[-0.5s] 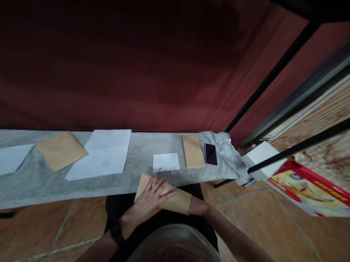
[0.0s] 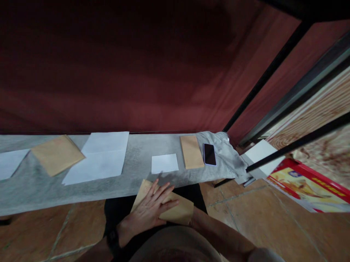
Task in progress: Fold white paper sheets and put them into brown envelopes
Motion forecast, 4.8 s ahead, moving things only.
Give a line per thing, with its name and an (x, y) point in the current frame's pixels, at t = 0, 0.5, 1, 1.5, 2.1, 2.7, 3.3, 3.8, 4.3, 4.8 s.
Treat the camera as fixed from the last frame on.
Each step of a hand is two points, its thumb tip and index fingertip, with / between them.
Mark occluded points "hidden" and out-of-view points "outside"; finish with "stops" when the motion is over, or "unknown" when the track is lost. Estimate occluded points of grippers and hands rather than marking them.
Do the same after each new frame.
folded white paper sheet: (165, 164) (165, 164) (164, 163) (170, 157) (166, 170) (171, 167) (177, 165) (182, 164) hidden hidden
brown envelope: (163, 205) (147, 188) (127, 182) (129, 182) (130, 183) (151, 172) (157, 168) (160, 165) (160, 158) (162, 158)
left hand: (166, 220)/(177, 200) (149, 196)/(154, 178) (134, 189)/(131, 168) (135, 189)/(131, 169) (137, 190)/(135, 169) (155, 182)/(157, 162) (160, 177)/(164, 159) (163, 176)/(164, 158) (165, 176)/(165, 173) (158, 172)/(158, 171)

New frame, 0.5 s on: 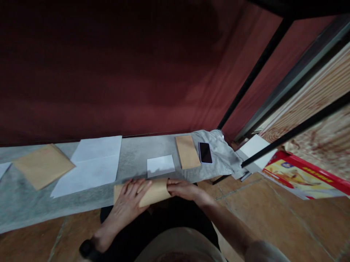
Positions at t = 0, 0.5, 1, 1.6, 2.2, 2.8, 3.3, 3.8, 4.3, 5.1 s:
folded white paper sheet: (161, 166) (160, 166) (166, 160) (163, 173) (168, 169) (173, 167) (178, 165) hidden hidden hidden
brown envelope: (143, 193) (122, 189) (124, 188) (125, 189) (146, 177) (153, 172) (156, 169) (156, 161) (158, 161) (156, 162)
left hand: (146, 201)/(150, 183) (130, 195)/(126, 174) (132, 196)/(125, 175) (134, 196)/(129, 174) (152, 186)/(152, 166) (156, 181)/(159, 162) (160, 180)/(159, 160) (162, 179)/(161, 177) (154, 176)/(154, 174) (165, 156)/(164, 149)

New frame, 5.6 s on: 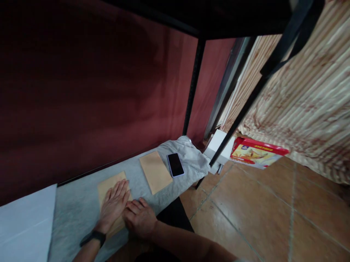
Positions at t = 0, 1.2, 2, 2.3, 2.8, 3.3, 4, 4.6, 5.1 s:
left hand: (127, 195)/(128, 183) (124, 231)/(126, 214) (123, 203)/(125, 193) (126, 192)/(124, 181) (123, 214)/(125, 199) (124, 230)/(124, 214) (117, 226)/(120, 221) (130, 205)/(132, 193) (126, 198)/(126, 188)
right hand: (124, 223)/(124, 215) (116, 196)/(117, 185) (127, 217)/(124, 204) (126, 217)/(124, 204) (129, 216)/(126, 209) (133, 213)/(130, 210) (127, 228)/(123, 220) (124, 237)/(123, 223) (124, 238)/(121, 223)

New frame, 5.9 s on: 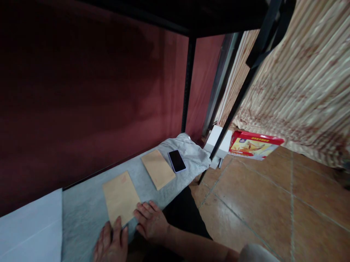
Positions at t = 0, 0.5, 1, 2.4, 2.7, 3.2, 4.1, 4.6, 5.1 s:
right hand: (134, 230)/(133, 214) (135, 230)/(134, 213) (135, 229)/(134, 212) (138, 219)/(134, 210) (136, 228)/(134, 209) (136, 226)/(134, 208) (141, 205)/(136, 205) (123, 193)/(125, 182) (131, 203)/(131, 191)

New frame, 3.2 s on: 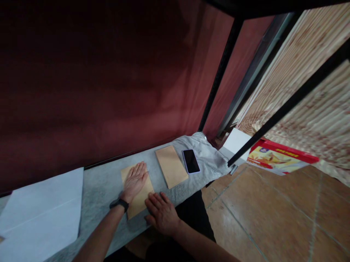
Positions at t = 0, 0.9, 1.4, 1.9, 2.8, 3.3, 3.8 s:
left hand: (146, 175)/(145, 165) (150, 217)/(154, 201) (152, 219)/(157, 203) (150, 220)/(154, 205) (142, 225)/(144, 207) unknown
right hand: (146, 220)/(145, 202) (153, 200)/(147, 198) (136, 183)/(139, 172) (143, 195)/(144, 183) (152, 212)/(151, 203) (151, 205)/(153, 196) (156, 206)/(155, 194)

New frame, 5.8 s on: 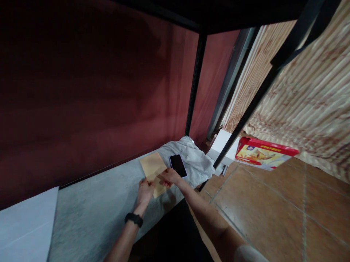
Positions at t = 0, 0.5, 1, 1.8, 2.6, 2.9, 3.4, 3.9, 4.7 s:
left hand: (153, 183)/(153, 181) (153, 178)/(149, 170) (151, 159)/(152, 155) (157, 167)/(157, 160) (164, 202)/(161, 187) (157, 194)/(155, 185) (151, 177)/(151, 176) (152, 176)/(152, 174) (163, 205)/(157, 189)
right hand: (159, 174)/(161, 183) (166, 185)/(163, 177) (165, 202)/(161, 188) (165, 202)/(161, 188) (165, 192)/(163, 178) (162, 176)/(166, 165) (158, 172)/(164, 163) (159, 172)/(163, 163) (175, 181)/(180, 168)

